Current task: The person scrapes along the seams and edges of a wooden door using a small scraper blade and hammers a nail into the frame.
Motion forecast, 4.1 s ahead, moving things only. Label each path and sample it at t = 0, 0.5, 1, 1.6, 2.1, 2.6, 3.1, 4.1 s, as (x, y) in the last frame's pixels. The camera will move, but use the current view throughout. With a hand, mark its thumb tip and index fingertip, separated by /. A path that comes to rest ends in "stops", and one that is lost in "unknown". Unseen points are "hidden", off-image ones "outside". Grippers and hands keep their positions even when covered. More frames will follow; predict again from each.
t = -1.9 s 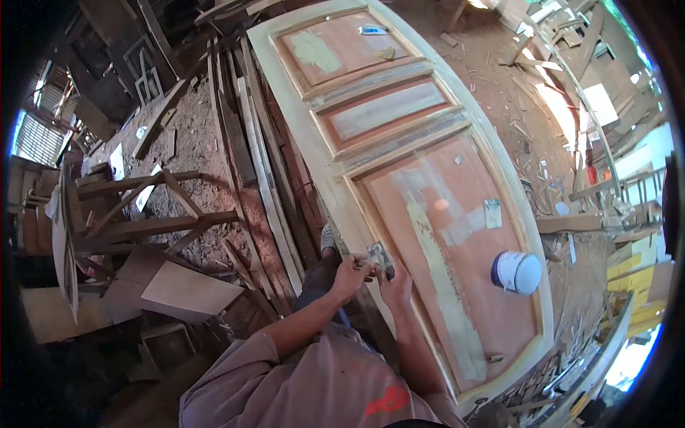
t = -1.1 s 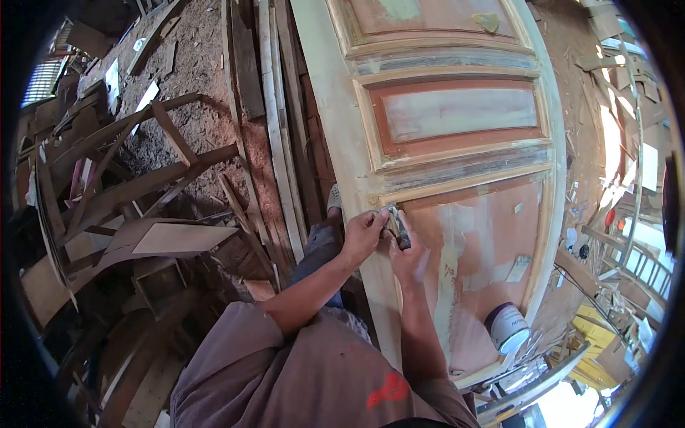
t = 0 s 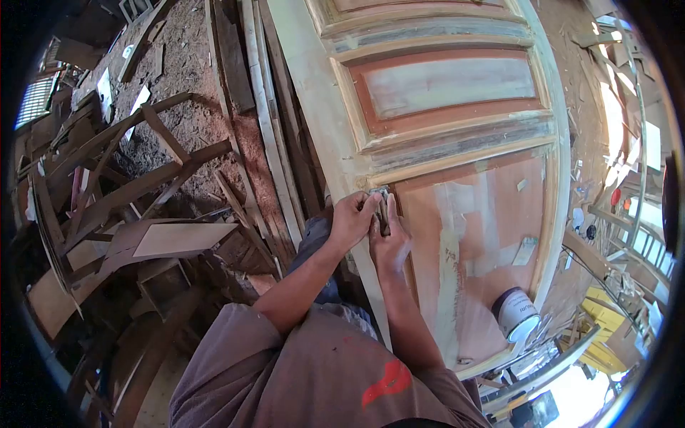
small metal scraper blade: (382, 211) (379, 213) (379, 215) (374, 214) (376, 213) (375, 212) (372, 208) (372, 200)
left hand: (378, 195)/(369, 213) (374, 198)/(365, 213) (376, 200)/(366, 212) (372, 197)/(360, 209) (373, 198)/(364, 207) (373, 195)/(362, 205) stops

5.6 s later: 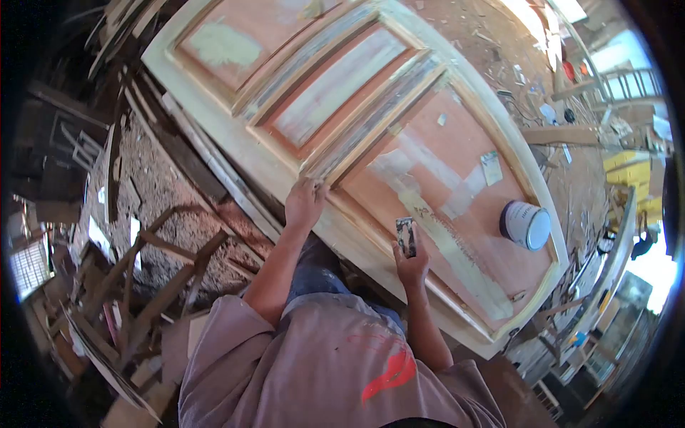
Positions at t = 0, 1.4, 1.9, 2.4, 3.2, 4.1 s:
small metal scraper blade: (407, 236) (424, 314) (415, 316) (387, 310) (359, 190) (360, 183)
ball-peen hammer: (511, 339) (511, 339) (505, 335) (500, 341) (417, 256) (387, 185)
left hand: (322, 188)/(317, 188) (424, 320)/(419, 315) (420, 315)/(424, 302) (397, 307)/(394, 292) (363, 191)/(357, 180) (370, 187)/(358, 173)
right hand: (393, 246)/(414, 224) (498, 340)/(501, 340) (501, 341)/(508, 339) (497, 341)/(495, 343) (417, 270)/(423, 264) (392, 191)/(390, 201)

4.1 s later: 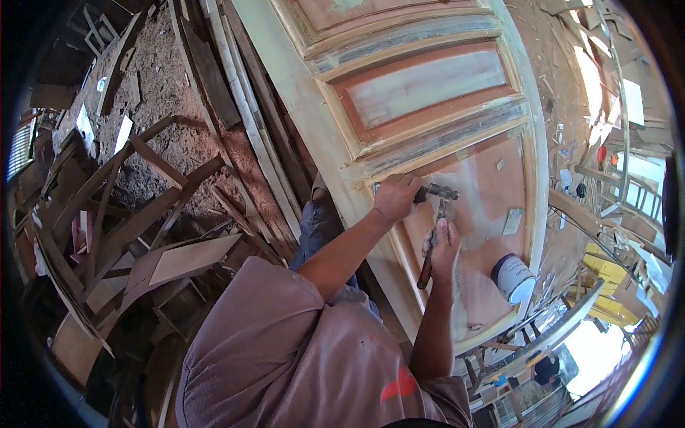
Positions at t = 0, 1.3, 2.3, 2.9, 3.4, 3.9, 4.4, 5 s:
small metal scraper blade: (413, 195) (409, 199) (408, 199) (408, 198) (408, 197) (404, 200) (401, 202) (396, 196)
ball-peen hammer: (440, 213) (436, 220) (436, 221) (434, 219) (436, 219) (429, 221) stops
left hand: (420, 202)/(417, 186) (410, 207)/(414, 190) (413, 206)/(418, 189) (413, 204)/(422, 183) (415, 203)/(416, 187) (412, 204)/(413, 190) (410, 206)/(407, 194) (401, 200)/(399, 189)
right hand: (443, 220)/(436, 228) (439, 228)/(431, 237) (439, 230)/(430, 238) (436, 229)/(428, 237) (439, 227)/(431, 232) (432, 231)/(422, 236) (430, 237)/(423, 231) (425, 235)/(416, 236)

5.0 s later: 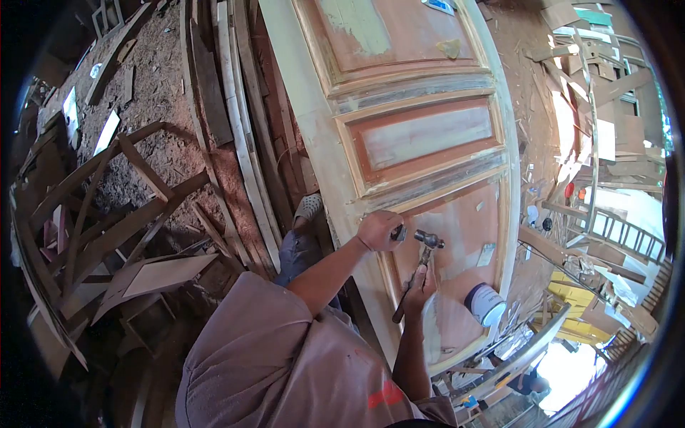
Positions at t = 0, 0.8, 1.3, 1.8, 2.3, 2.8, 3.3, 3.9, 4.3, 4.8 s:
small metal scraper blade: (395, 232) (373, 255) (369, 250) (401, 244) (402, 241) (403, 240) stops
ball-peen hammer: (424, 258) (416, 270) (413, 276) (418, 278) (423, 269) (422, 264) (424, 265) (419, 263) (419, 263) (425, 264)
left hand: (399, 236)/(398, 226) (376, 264)/(363, 220) (373, 257)/(367, 224) (405, 246)/(405, 239) (408, 242)/(406, 236) stops
right hand: (423, 266)/(414, 267) (413, 279)/(408, 276) (409, 284)/(404, 288) (410, 285)/(406, 288) (418, 276)/(412, 279) (416, 273)/(409, 278) (415, 273)/(412, 268) stops

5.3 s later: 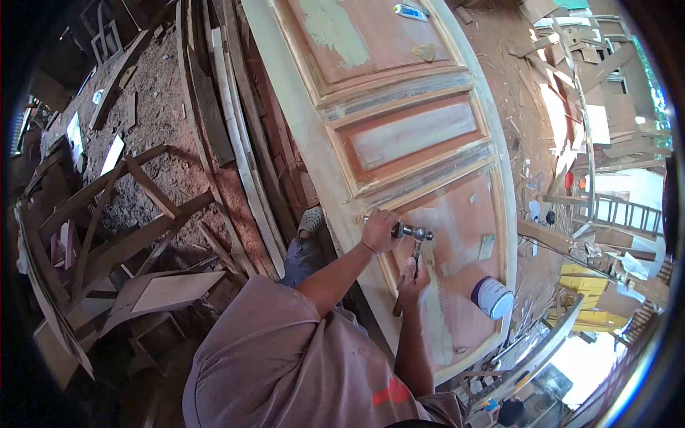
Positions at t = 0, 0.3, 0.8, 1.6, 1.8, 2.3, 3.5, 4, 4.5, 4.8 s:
small metal scraper blade: (393, 229) (387, 227) (370, 252) (362, 248) (362, 245) (352, 245) (393, 222) (387, 223) (388, 225) (380, 241)
ball-peen hammer: (416, 250) (419, 251) (418, 267) (408, 275) (407, 275) (403, 269) (418, 262) (424, 243) (429, 241) (439, 251)
left hand: (401, 231)/(396, 225) (396, 227)/(389, 222) (375, 257)/(360, 219) (365, 254)/(360, 215) (366, 251)/(360, 212) (355, 248)/(356, 219) (403, 218)/(395, 218) (394, 222)/(387, 219) (394, 224)/(386, 218) (382, 239)/(359, 215)
right hand: (413, 259)/(408, 260) (413, 259)/(407, 263) (414, 274)/(408, 276) (406, 283)/(401, 285) (403, 284)/(405, 277) (402, 275)/(403, 271) (408, 273)/(410, 264) (403, 257)/(415, 242) (407, 257)/(417, 244) (422, 262)/(432, 250)

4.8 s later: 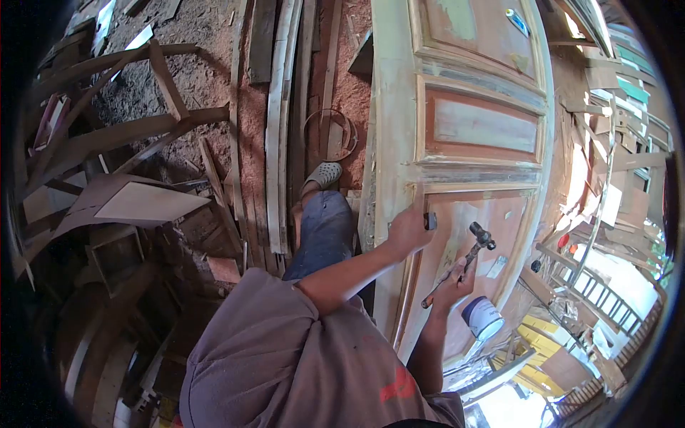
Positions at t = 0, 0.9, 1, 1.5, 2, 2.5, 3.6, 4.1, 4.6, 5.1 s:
small metal scraper blade: (429, 221) (416, 218) (419, 224) (418, 234) (446, 235) (430, 205) (436, 205) (426, 206) (420, 202) (420, 197)
ball-peen hammer: (472, 254) (451, 252) (447, 249) (448, 239) stops
left hand: (431, 220)/(416, 183) (417, 230)/(415, 185) (419, 236)/(416, 195) (416, 251)/(432, 230) (408, 221)/(418, 196) (423, 200)/(423, 211) (431, 195)/(430, 209) (425, 204)/(413, 210) (425, 205)/(419, 199) (421, 199)/(414, 203)
right hand: (463, 260)/(474, 250) (446, 259)/(457, 253) (443, 258)/(454, 253) (437, 241)/(439, 230) (439, 253)/(443, 240) (427, 211)/(441, 194) (434, 210)/(444, 191) (431, 215)/(432, 192) (431, 209)/(426, 193) (430, 200)/(424, 194)

